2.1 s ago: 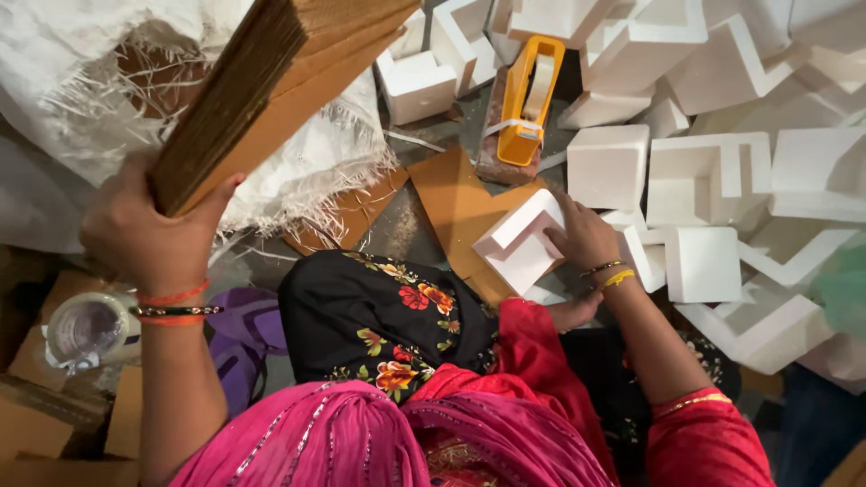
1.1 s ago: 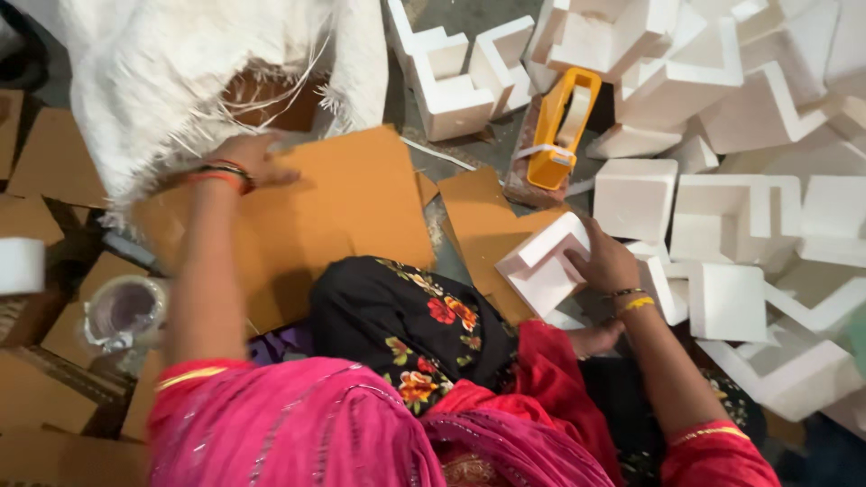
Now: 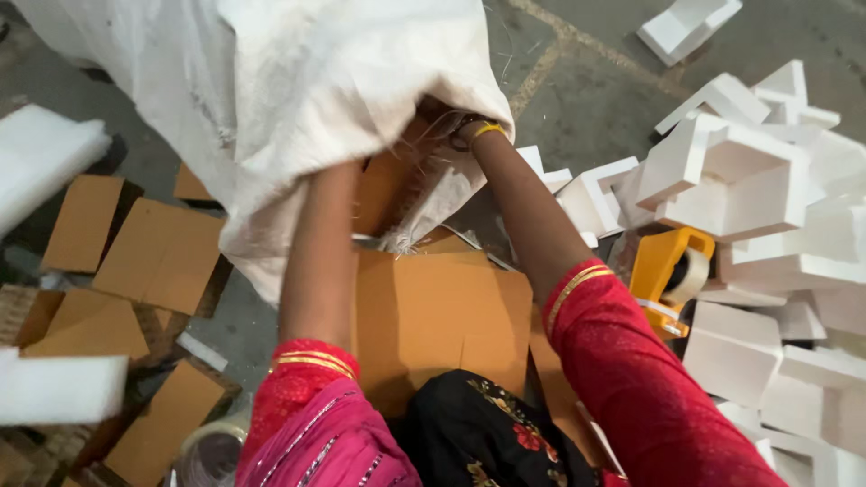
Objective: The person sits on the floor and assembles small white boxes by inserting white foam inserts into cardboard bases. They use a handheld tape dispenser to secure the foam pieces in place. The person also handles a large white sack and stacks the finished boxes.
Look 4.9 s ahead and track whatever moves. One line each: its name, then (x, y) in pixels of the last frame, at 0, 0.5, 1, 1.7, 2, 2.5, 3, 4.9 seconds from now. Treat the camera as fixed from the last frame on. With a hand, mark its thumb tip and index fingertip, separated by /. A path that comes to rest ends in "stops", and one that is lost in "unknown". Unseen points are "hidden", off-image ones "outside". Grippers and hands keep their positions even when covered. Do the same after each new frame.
large white woven sack: (298, 81) (291, 90) (328, 101) (305, 122) (311, 117) (313, 141) (306, 140) (366, 120)
string-tied cardboard bundle: (390, 183) (391, 177) (384, 197) (410, 192) (416, 187) (398, 211) (379, 228) (382, 231)
left hand: (392, 152)/(381, 146) (372, 73)/(359, 65) (361, 96)/(347, 83) (394, 120)/(380, 99) (403, 138)/(391, 113) (396, 213)/(401, 188) (358, 235)/(360, 189) (491, 230)/(507, 167)
right hand: (414, 144)/(414, 131) (438, 150)/(439, 137) (441, 182)/(437, 165) (437, 212)/(439, 205) (436, 207)/(434, 199) (406, 225)/(423, 211) (394, 260)/(425, 224) (516, 279)/(511, 269)

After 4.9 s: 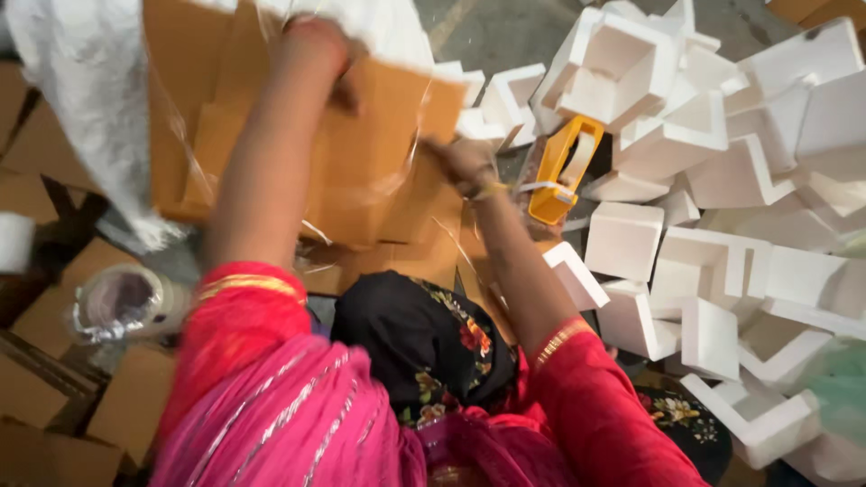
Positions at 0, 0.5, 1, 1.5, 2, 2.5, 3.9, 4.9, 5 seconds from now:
string-tied cardboard bundle: (304, 135) (311, 173) (275, 221) (292, 183) stops
white foam corner insert: (575, 277) (575, 277) (575, 277) (549, 266) (557, 273) (557, 273) (557, 273) (580, 265) (566, 268)
stack of L-shaped cardboard cutouts: hidden hidden hidden hidden (708, 473) (708, 473) (700, 418) (740, 360) (731, 301)
white foam corner piece: (633, 319) (633, 319) (633, 319) (633, 319) (630, 300) (669, 321) stops
white foam corner block: (751, 417) (751, 417) (751, 417) (751, 417) (751, 417) (751, 417) (792, 401) hidden hidden
left hand: (387, 88)/(398, 21) (369, 146)/(366, 61) (333, 160)/(286, 78) (414, 130)/(397, 86) (470, 224)/(450, 201) (593, 243)/(592, 236) (713, 364)/(681, 355) (573, 294)/(582, 324) (569, 286)/(563, 305)
right hand: (423, 145)/(421, 141) (423, 208)/(430, 182) (399, 187)/(402, 148) (569, 240)/(572, 226) (678, 326)/(687, 313) (746, 393)/(758, 374) (773, 453)/(755, 447) (715, 426)/(746, 394) (746, 369)/(770, 336)

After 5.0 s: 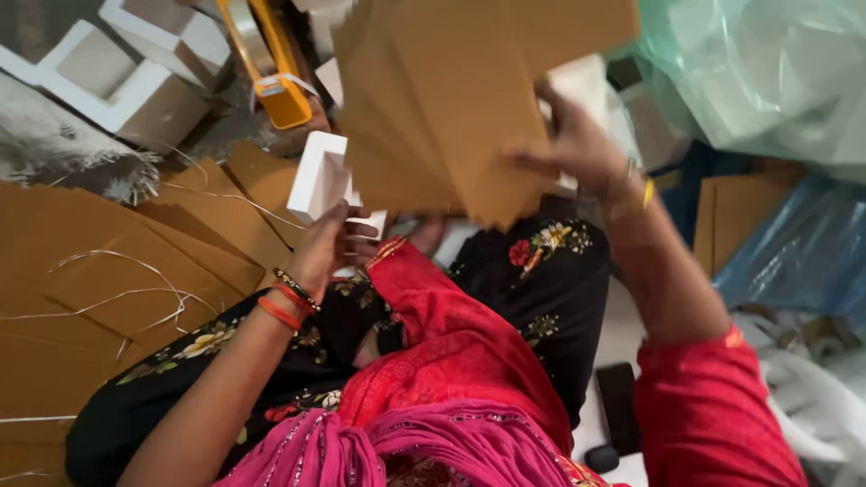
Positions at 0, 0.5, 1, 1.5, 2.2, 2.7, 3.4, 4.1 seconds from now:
white foam corner insert: (332, 187) (333, 180) (333, 180) (333, 180) (333, 180) (337, 175) (328, 147) (309, 161)
stack of L-shaped cardboard cutouts: (460, 95) (484, 25) (466, 67) (458, 56) (460, 62) (465, 59) (466, 72) (466, 72)
single L-shaped cardboard cutout: hidden hidden hidden hidden hidden (450, 34) (310, 187) (346, 191)
left hand: (338, 207)/(361, 222) (362, 229)/(355, 215) (405, 315)/(403, 310) (255, 192)/(250, 189) (224, 153)/(227, 153) (325, 168)/(301, 139) (319, 171)/(313, 155) (305, 164)/(305, 136)
right hand: (514, 156)/(521, 95) (514, 33)/outside (412, 88)/(425, 3) (448, 106)/(438, 61) (435, 114)/(437, 86) (428, 110)/(415, 35) (322, 242)/(292, 203) (373, 241)/(330, 209)

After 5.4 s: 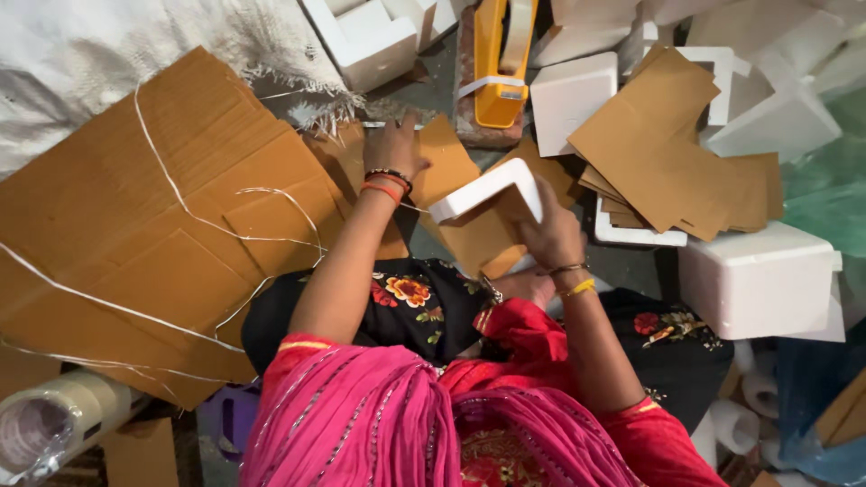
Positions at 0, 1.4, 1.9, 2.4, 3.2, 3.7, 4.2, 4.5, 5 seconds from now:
white foam corner insert: (490, 200) (482, 200) (465, 179) (467, 159) (477, 158) (480, 177) (492, 137) (480, 179) (473, 164)
single L-shaped cardboard cutout: (490, 227) (466, 229) (458, 209) (464, 195) (470, 196) (474, 209) (486, 176) (492, 197) (472, 196)
left hand: (427, 166)/(414, 122) (459, 197)/(460, 172) (436, 188)/(431, 146) (465, 154)/(466, 134) (463, 165)/(478, 131) (459, 177)/(488, 154) (452, 159)/(464, 122) (431, 151)/(441, 134) (480, 161)/(498, 132)
right hand: (516, 216)/(536, 173) (500, 198)/(510, 177) (496, 181)/(492, 180) (528, 88)/(519, 91) (482, 180)/(513, 156) (499, 160)/(494, 161) (537, 191)/(531, 178) (530, 163)/(534, 145) (499, 67)/(503, 81)

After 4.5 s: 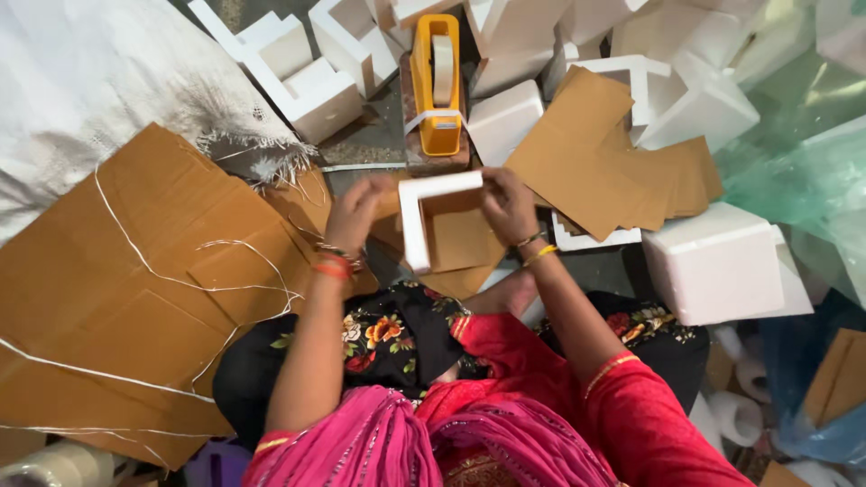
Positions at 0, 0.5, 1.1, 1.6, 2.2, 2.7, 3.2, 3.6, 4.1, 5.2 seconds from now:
white foam corner insert: (440, 216) (429, 205) (436, 205) (439, 211) (439, 195) (430, 191) (435, 188) (445, 190) (443, 189) (456, 233)
single L-shaped cardboard cutout: (456, 230) (434, 233) (437, 234) (439, 239) (446, 208) (432, 226) (435, 224) (445, 222) (443, 225) (466, 242)
left hand: (387, 197)/(395, 178) (437, 198)/(450, 169) (432, 195)/(447, 173) (426, 204)/(450, 185) (412, 185)/(405, 157) (434, 183)/(418, 151) (443, 186)/(447, 160) (427, 189)/(441, 156) (426, 185)/(436, 157) (460, 206)/(424, 158)
right hand: (487, 192)/(488, 174) (442, 106)/(449, 118) (456, 209)/(472, 177) (456, 172)/(451, 176) (488, 212)/(495, 192) (472, 182)/(462, 163) (462, 133)/(460, 157) (451, 200)/(470, 181) (442, 144)/(442, 146) (498, 217)/(497, 207)

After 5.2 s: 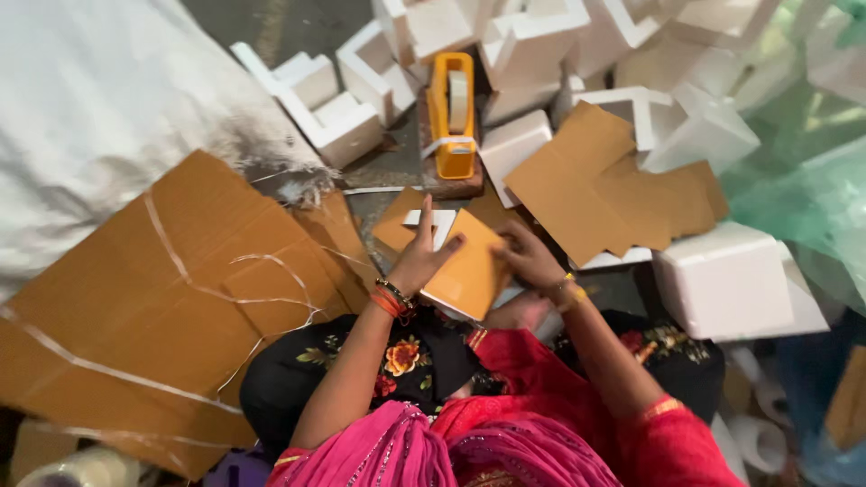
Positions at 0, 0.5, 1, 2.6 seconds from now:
white foam corner insert: (457, 260) (462, 238) (482, 243) hidden
single L-shaped cardboard cutout: (467, 268) (467, 245) (488, 247) hidden
left hand: (460, 234)/(425, 191) (443, 218)/(436, 203) (469, 226)/(442, 207) (453, 276)/(457, 261)
right hand: (497, 243)/(496, 234) (466, 194)/(469, 197) (464, 170)/(479, 181) unknown

